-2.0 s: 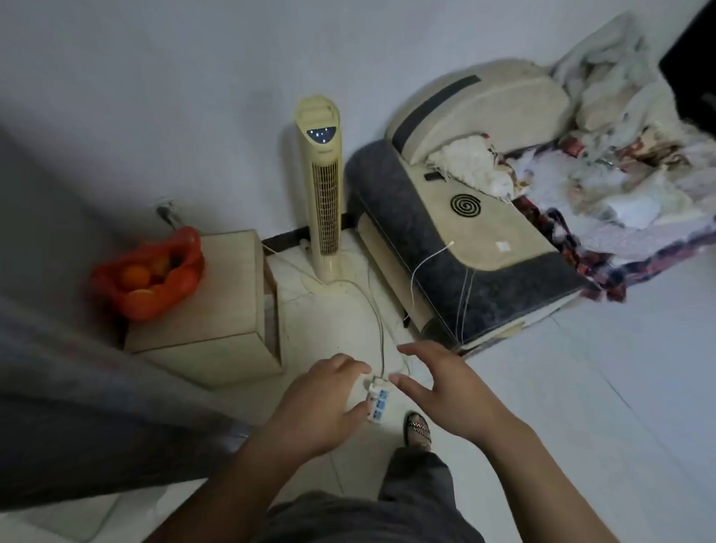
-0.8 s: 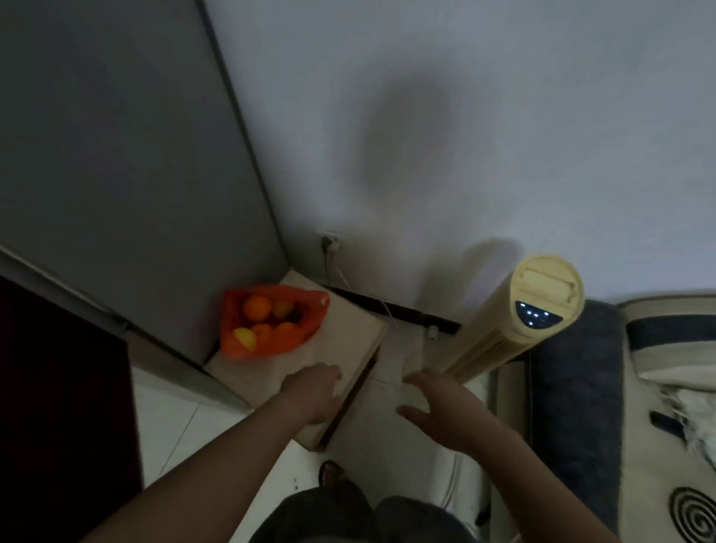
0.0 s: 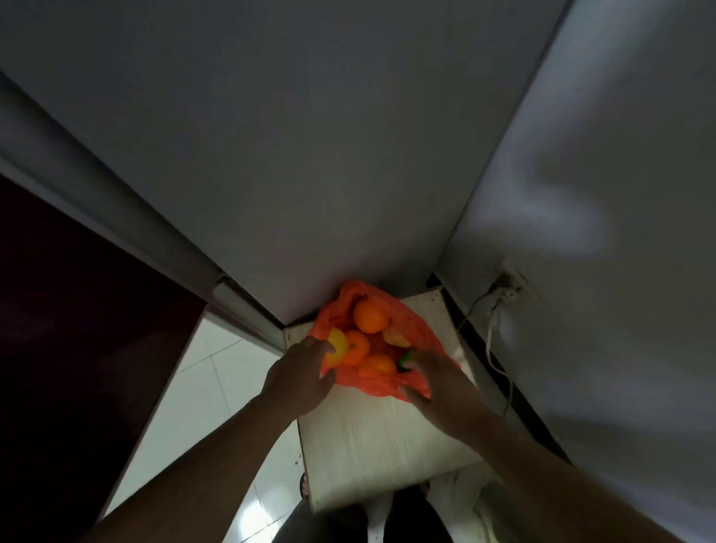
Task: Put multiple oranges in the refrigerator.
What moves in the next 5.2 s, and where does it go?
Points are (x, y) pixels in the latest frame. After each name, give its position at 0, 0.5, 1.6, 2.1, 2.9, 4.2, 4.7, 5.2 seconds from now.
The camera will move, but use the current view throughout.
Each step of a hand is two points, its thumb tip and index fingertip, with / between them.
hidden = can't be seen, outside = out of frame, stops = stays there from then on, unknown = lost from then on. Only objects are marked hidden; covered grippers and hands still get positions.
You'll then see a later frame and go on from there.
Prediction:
red plastic bag: (377, 341) (377, 341) (379, 353) (381, 348) (371, 347) (381, 364) stops
orange: (370, 316) (370, 316) (370, 316) (370, 316) (365, 317) (323, 347) (326, 362) (329, 364)
orange: (378, 367) (378, 367) (378, 367) (378, 367) (378, 367) (378, 367) (378, 379) (382, 386)
left hand: (336, 368)/(335, 346) (383, 367)/(379, 349) (390, 371)/(390, 345) (348, 337)/(357, 323) (341, 344)/(336, 307) (336, 363)/(319, 323) (339, 374)/(320, 335) (342, 376)/(323, 336)
right hand: (398, 389)/(404, 370) (426, 376)/(429, 347) (429, 385)/(432, 355) (380, 334)/(379, 320) (366, 325)/(365, 293) (381, 398)/(380, 380) (367, 367)/(369, 348) (372, 398)/(374, 362)

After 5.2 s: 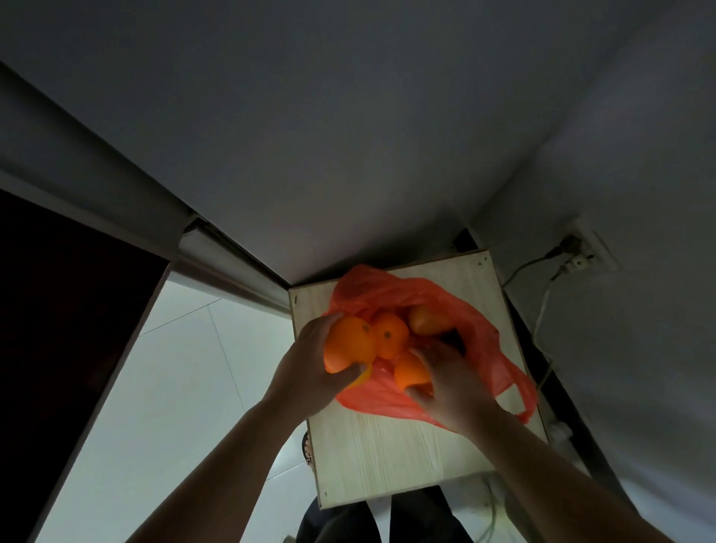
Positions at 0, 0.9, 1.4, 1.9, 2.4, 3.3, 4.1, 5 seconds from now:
orange: (349, 345) outside outside hidden hidden hidden outside outside
orange: (413, 371) (402, 523) outside outside outside hidden outside outside
left hand: (369, 366)/(342, 308) outside/(107, 530) outside unknown
right hand: (402, 388)/(406, 342) outside/(453, 522) unknown

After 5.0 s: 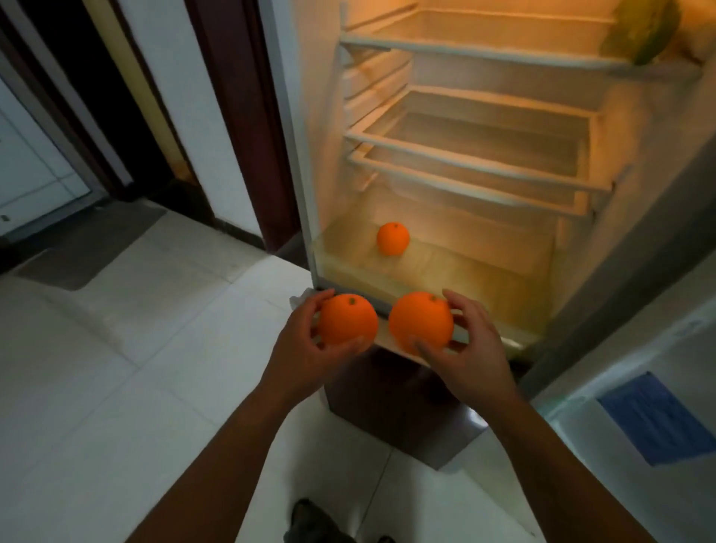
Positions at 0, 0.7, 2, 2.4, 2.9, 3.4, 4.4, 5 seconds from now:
orange: (348, 322) (383, 250) (395, 244) (388, 241) (379, 230) stops
orange: (421, 322) (432, 254) (425, 255) (413, 246) (418, 246) (419, 243) (407, 242) (407, 242)
orange: (393, 238) (393, 238) (393, 238) (393, 238) (393, 238) (375, 268) (372, 263) (368, 255)
left hand: (366, 341)/(334, 291) (380, 253)/(382, 224) (395, 244)/(393, 220) (382, 240)/(385, 215) (384, 237)/(386, 215) (379, 258)/(382, 243) (380, 250)/(378, 239) (393, 241)/(402, 229)
right hand: (410, 339)/(441, 292) (416, 249)/(448, 232) (414, 255)/(436, 238) (406, 245)/(422, 227) (410, 249)/(431, 227) (408, 253)/(430, 231) (401, 252)/(422, 233) (410, 251)/(425, 244)

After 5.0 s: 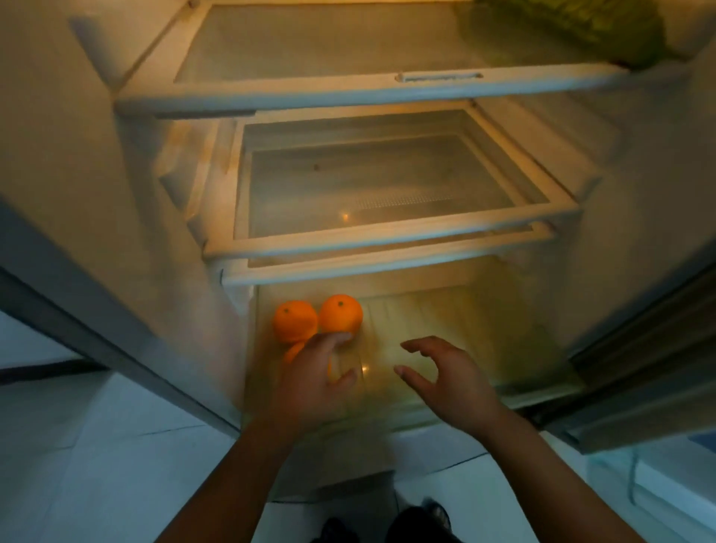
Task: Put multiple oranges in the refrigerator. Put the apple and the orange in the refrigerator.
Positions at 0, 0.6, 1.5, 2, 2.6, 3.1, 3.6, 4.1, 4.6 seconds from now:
left hand: (367, 368)/(355, 333) outside/(582, 519) outside outside outside outside outside/(679, 275) (622, 345)/(593, 342) (557, 370)/(535, 368)
right hand: (394, 367)/(397, 339) outside unknown

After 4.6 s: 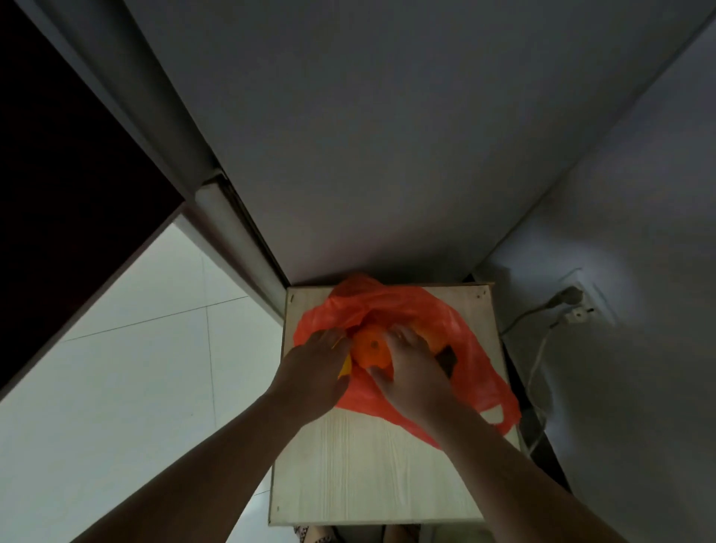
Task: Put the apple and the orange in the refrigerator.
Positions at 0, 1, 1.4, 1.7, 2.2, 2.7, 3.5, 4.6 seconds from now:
orange: (371, 347) (405, 412) outside outside hidden hidden hidden outside
yellow apple: (341, 364) (305, 406) outside outside hidden hidden hidden outside
left hand: (350, 380)/(352, 342) (328, 460)/(293, 369) outside unknown
right hand: (364, 359)/(375, 322) (386, 454)/(419, 362) outside unknown

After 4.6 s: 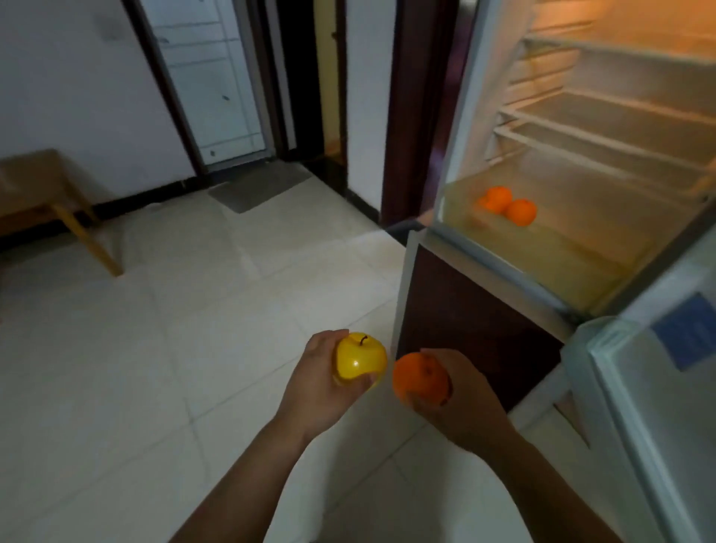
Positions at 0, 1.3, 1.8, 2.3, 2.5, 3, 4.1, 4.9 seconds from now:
orange: (422, 380) (522, 202) (507, 220) stops
yellow apple: (360, 358) (508, 85) (510, 85) (540, 90) (549, 97) (562, 132) (575, 119) (575, 119)
left hand: (377, 377)/(350, 329) (496, 175)/(493, 162) (494, 180)/(495, 169) (525, 203)/(531, 187) (534, 200)/(539, 191) (521, 209)/(536, 202) (506, 192)/(503, 201) (521, 193)/(521, 196)
right hand: (405, 397)/(420, 352) (511, 202)/(519, 202) (498, 220)/(509, 214) (514, 206)/(545, 192) (524, 213)/(553, 197) (538, 217)/(561, 219) (543, 215)/(558, 214) (565, 226)/(584, 231)

